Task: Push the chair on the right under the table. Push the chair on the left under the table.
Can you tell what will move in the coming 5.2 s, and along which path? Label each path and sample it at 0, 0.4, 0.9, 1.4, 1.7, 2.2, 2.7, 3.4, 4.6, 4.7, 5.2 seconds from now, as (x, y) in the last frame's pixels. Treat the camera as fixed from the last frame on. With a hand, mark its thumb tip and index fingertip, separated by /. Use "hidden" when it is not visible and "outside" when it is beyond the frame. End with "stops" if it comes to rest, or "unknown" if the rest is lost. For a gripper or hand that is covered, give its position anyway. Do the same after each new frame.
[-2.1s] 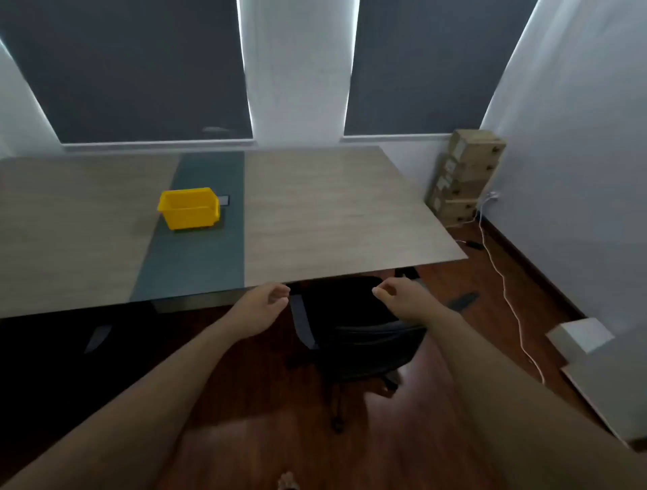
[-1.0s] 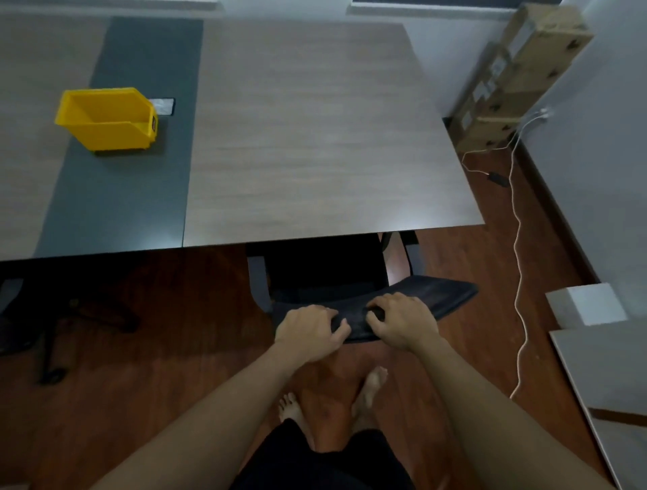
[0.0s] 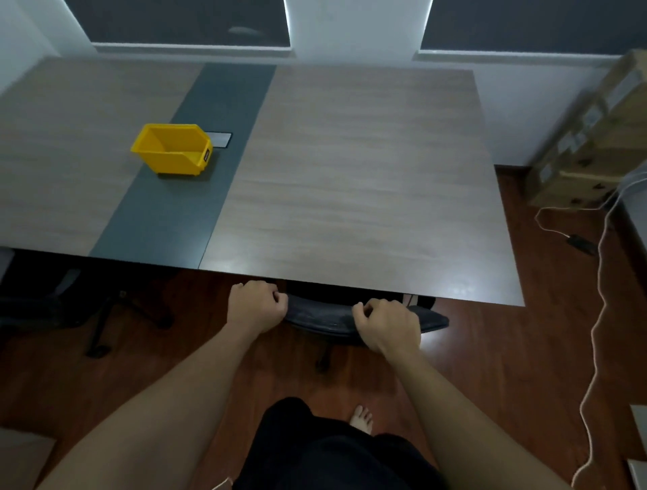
black mesh office chair: (45, 298) (45, 298) (45, 298) (45, 298) (45, 298) (45, 298) outside (15, 300) (33, 274) stops
left hand: (278, 298)/(269, 313) (274, 295)/(270, 306) (177, 297)/(183, 289) outside outside outside outside outside outside outside outside
right hand: (359, 303)/(368, 316) (355, 302)/(363, 318) (278, 285)/(297, 293) (56, 284)/(108, 290) outside outside outside outside outside outside outside

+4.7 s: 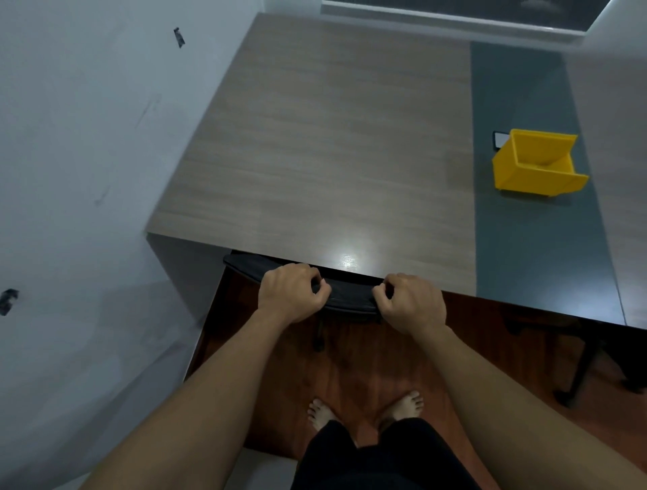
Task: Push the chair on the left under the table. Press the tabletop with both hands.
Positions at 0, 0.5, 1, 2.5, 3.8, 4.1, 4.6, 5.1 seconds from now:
black mesh office chair: (339, 296) (333, 292) (319, 301) stops
left hand: (325, 281)/(313, 287) (334, 280)/(325, 278) (457, 282)/(438, 267) (512, 276)/(513, 254) (514, 269)/(514, 246) (513, 264)/(513, 240) (513, 257)/(515, 234) (513, 255)/(515, 232)
right hand: (381, 285)/(393, 299) (393, 284)/(391, 287) (540, 309)/(528, 302) (570, 291)/(583, 268) (568, 284)/(582, 260) (566, 278)/(579, 255) (566, 271)/(581, 247) (567, 270)/(582, 245)

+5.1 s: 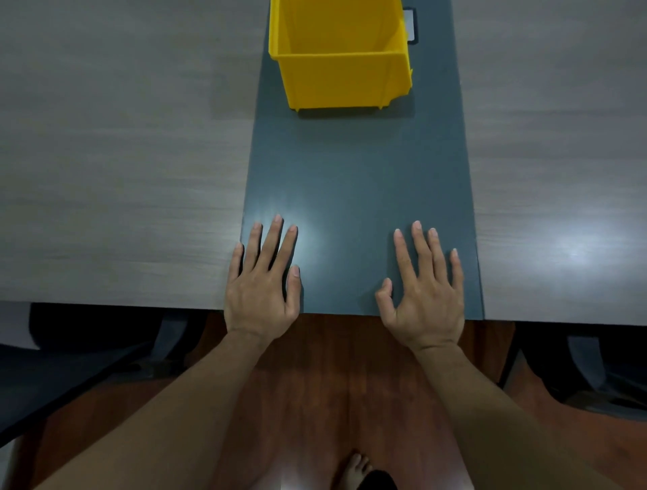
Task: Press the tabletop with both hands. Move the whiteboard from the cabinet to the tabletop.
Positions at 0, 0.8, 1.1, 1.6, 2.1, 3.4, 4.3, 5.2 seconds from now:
left hand: (293, 267)/(288, 225) (292, 263)/(286, 221) (291, 264)/(284, 219) (146, 215)/(161, 195) outside unknown
right hand: (390, 280)/(409, 230) (387, 272)/(408, 226) (382, 270)/(406, 224) (307, 205)/(341, 168) outside/(80, 91) unknown

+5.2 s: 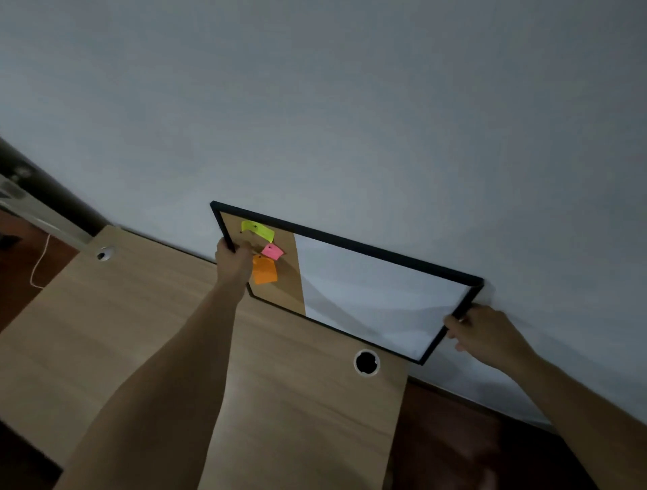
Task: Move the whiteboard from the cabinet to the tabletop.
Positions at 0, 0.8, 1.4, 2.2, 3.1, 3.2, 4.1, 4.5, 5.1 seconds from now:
black-framed whiteboard with cork panel: (339, 286) (467, 328) outside outside outside outside outside outside outside
left hand: (244, 244)/(238, 238) (365, 297)/(364, 290) (584, 401)/(578, 387) outside outside outside outside outside outside
right hand: (447, 320)/(457, 339) outside outside outside outside outside outside outside outside

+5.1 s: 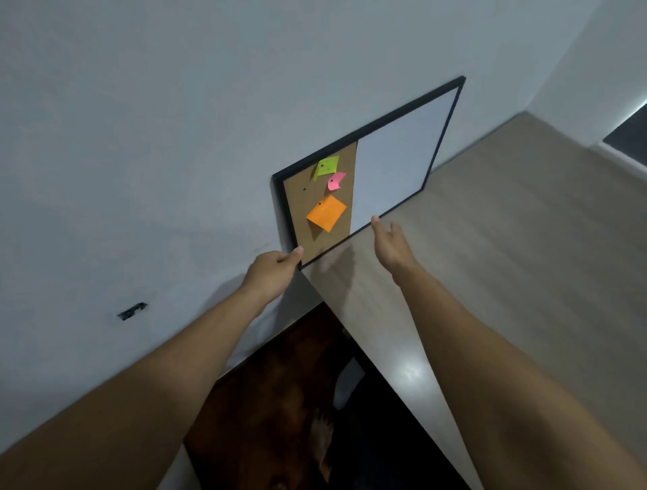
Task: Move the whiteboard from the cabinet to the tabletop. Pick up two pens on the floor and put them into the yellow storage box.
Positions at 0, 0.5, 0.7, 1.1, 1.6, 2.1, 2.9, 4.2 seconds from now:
black-framed whiteboard with cork panel: (374, 174) (361, 169) (361, 169) (361, 169) (361, 169) hidden hidden hidden
left hand: (302, 245)/(291, 266) (354, 346)/(345, 364) (403, 406)/(392, 411) outside outside unknown
right hand: (377, 215)/(396, 222) (473, 358)/(485, 354) (545, 462)/(546, 446) outside outside unknown

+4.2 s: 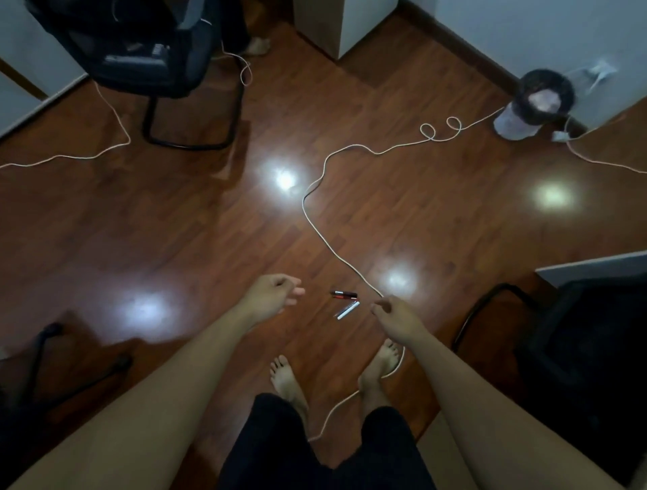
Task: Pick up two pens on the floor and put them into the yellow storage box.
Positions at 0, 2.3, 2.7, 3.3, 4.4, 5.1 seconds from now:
clear pen: (345, 308) hidden (306, 294) (118, 385) outside outside
white pen: (349, 310) hidden (340, 286) (167, 353) outside outside

